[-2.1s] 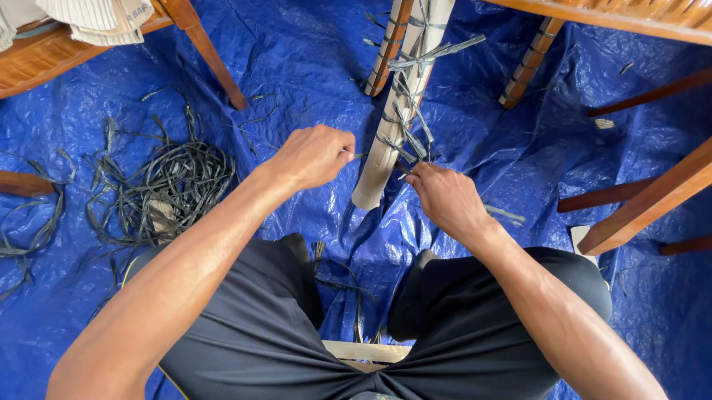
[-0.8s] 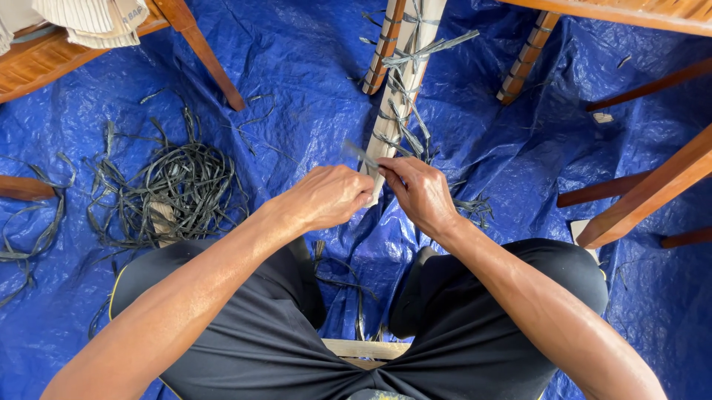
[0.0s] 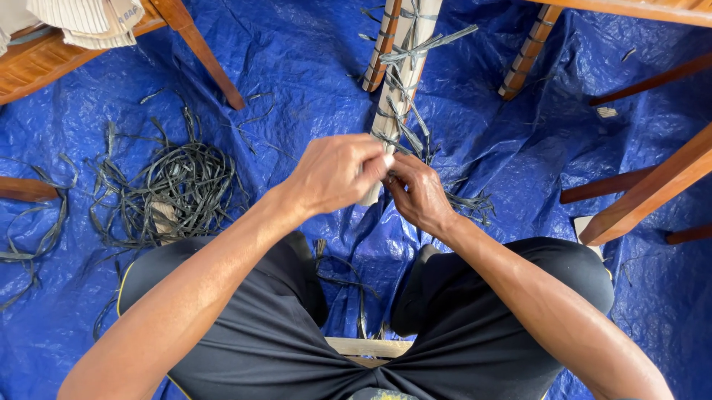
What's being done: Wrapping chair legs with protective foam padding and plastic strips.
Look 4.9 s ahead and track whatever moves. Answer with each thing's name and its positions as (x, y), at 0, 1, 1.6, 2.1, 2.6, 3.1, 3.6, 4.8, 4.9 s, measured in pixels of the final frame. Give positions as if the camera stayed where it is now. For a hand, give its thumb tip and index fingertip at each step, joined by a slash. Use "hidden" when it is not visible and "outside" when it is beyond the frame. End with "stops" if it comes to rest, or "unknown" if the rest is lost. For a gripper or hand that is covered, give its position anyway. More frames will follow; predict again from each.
grey plastic strip: (388, 162) (384, 169) (384, 165) (382, 155) (381, 158) (374, 163) (372, 159) (381, 152) (384, 153)
left hand: (388, 165)/(371, 169) (384, 161)/(383, 174) (378, 161)/(370, 165) (346, 122)/(350, 132) (352, 118)/(351, 134) (373, 167)/(377, 161) (366, 155)/(364, 155) (374, 159)/(375, 149) (373, 160)/(380, 150)
right hand: (382, 178)/(380, 171) (389, 178)/(391, 170) (391, 173)/(401, 169) (403, 172)/(409, 173) (413, 172)/(420, 170) (378, 169)/(385, 162) (382, 161)/(382, 156) (390, 152)/(389, 151) (393, 151)/(392, 150)

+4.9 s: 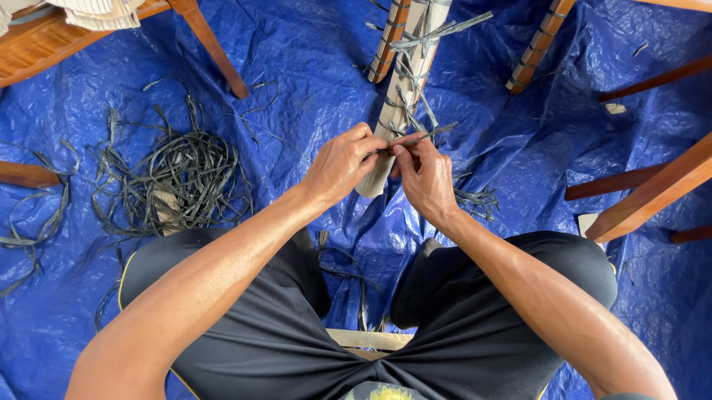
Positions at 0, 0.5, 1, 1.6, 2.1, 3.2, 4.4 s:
left hand: (377, 157)/(384, 147) (383, 159)/(382, 150) (381, 155)/(380, 146) (388, 162)/(380, 153) (381, 157)/(378, 151) (380, 158)/(374, 156) (365, 150)/(358, 148)
right hand: (397, 148)/(396, 147) (398, 146)/(404, 143) (387, 159)/(390, 152) (390, 153)/(388, 155) (388, 154)/(385, 158) (392, 148)/(400, 156) (409, 152)/(415, 159)

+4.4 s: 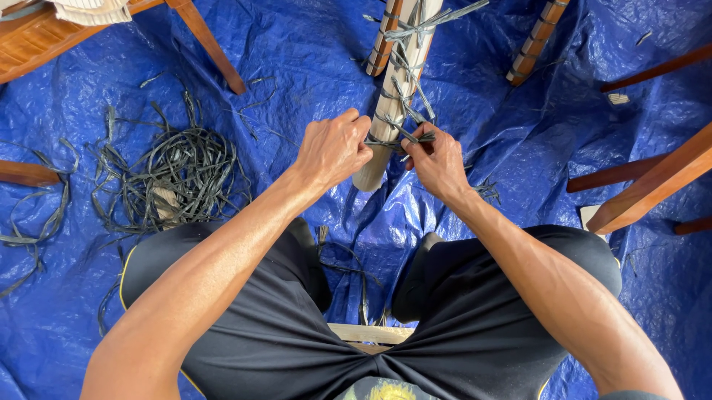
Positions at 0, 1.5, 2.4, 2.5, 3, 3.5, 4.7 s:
bunch of grey plastic strips: (484, 192) (406, 187) (465, 162) (462, 160) (441, 160) (438, 156) (479, 148)
grey plastic strip: hidden hidden hidden hidden (422, 117) (418, 106) (371, 86)
left hand: (360, 140)/(353, 139) (362, 95)/(363, 88) (404, 118)/(409, 105) (407, 120)/(409, 106) (413, 119)/(412, 112) (401, 102)/(403, 105) (343, 49)/(352, 50)
right hand: (405, 141)/(411, 148) (405, 203)/(412, 192) (449, 175)/(434, 165) (446, 171)/(432, 165) (429, 173)/(415, 168) (428, 168)/(414, 164) (470, 152)/(478, 148)

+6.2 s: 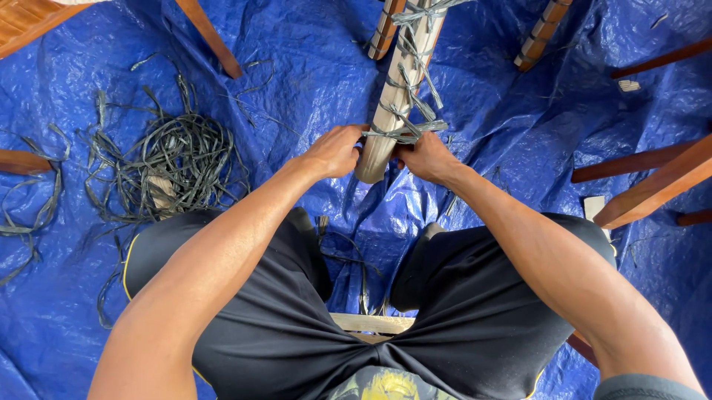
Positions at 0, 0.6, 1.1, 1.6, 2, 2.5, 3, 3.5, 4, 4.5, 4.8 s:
left hand: (348, 151)/(375, 129) (351, 151)/(347, 152) (362, 169)/(357, 168) (361, 187)/(356, 189) (377, 181)/(369, 181) (366, 154)/(375, 152) (377, 151)/(376, 170) (354, 137)/(350, 148) (344, 118)/(350, 127) (354, 140)/(347, 147) (377, 166)/(381, 149)
right hand: (398, 150)/(392, 153) (398, 173)/(401, 170) (382, 174)/(385, 161) (374, 169)/(378, 158) (375, 163)/(373, 156) (376, 165)/(375, 160) (385, 169)/(383, 162) (395, 163)/(407, 162) (402, 163)/(406, 161) (399, 164)/(404, 161) (379, 162)/(381, 158)

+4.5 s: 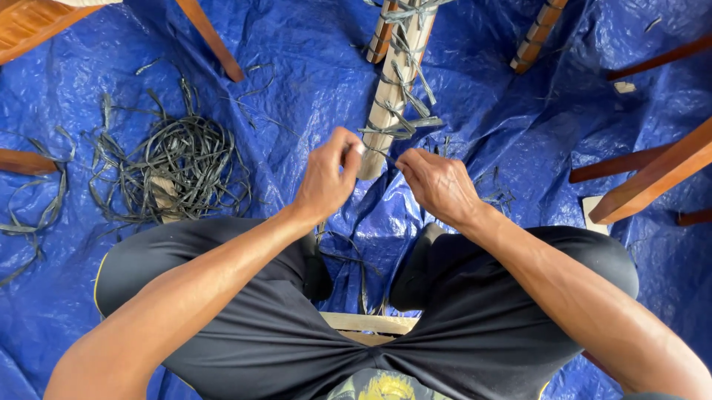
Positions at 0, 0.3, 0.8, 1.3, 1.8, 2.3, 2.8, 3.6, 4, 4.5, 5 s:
left hand: (356, 143)/(349, 150) (379, 169)/(383, 152) (379, 154)/(378, 150) (367, 168)/(366, 161) (379, 162)/(375, 150) (374, 162)/(374, 154) (376, 162)/(376, 155) (370, 153)/(370, 141) (376, 160)/(371, 155) stops
right hand: (401, 167)/(406, 163) (381, 165)/(383, 160) (391, 159)/(387, 151) (384, 154)/(380, 149) (390, 165)/(379, 153) (387, 158)/(384, 155) (391, 153)/(395, 148) (384, 159)/(386, 154) (382, 160)/(381, 155) (381, 156)/(388, 148) (393, 151)/(399, 149)

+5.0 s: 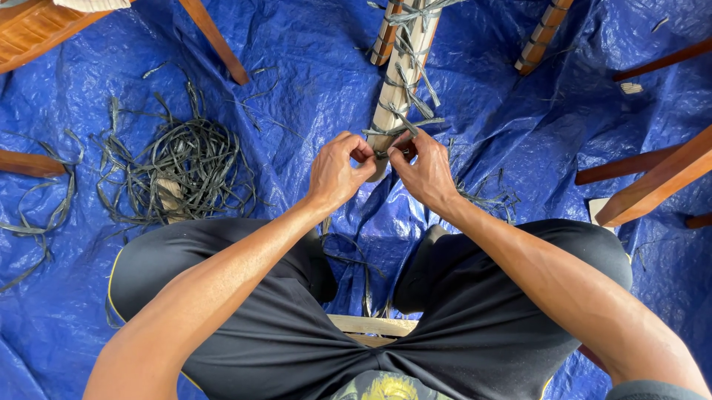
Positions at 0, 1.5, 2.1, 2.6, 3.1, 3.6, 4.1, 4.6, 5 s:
bunch of grey plastic strips: (478, 196) (431, 185) (454, 155) (426, 160) (419, 160) (426, 157) stops
left hand: (374, 161)/(368, 158) (329, 96)/(324, 84) (390, 143)/(393, 127) (376, 154)/(376, 101) (378, 141)/(383, 96) (364, 140)/(370, 101) (357, 127)/(355, 118) (351, 123)/(349, 109) (351, 127)/(351, 104)
right hand: (391, 150)/(396, 148) (422, 187)/(430, 187) (444, 165)/(433, 171) (421, 172)/(414, 178) (417, 172)/(404, 175) (427, 167)/(418, 174) (428, 164)/(419, 173) stops

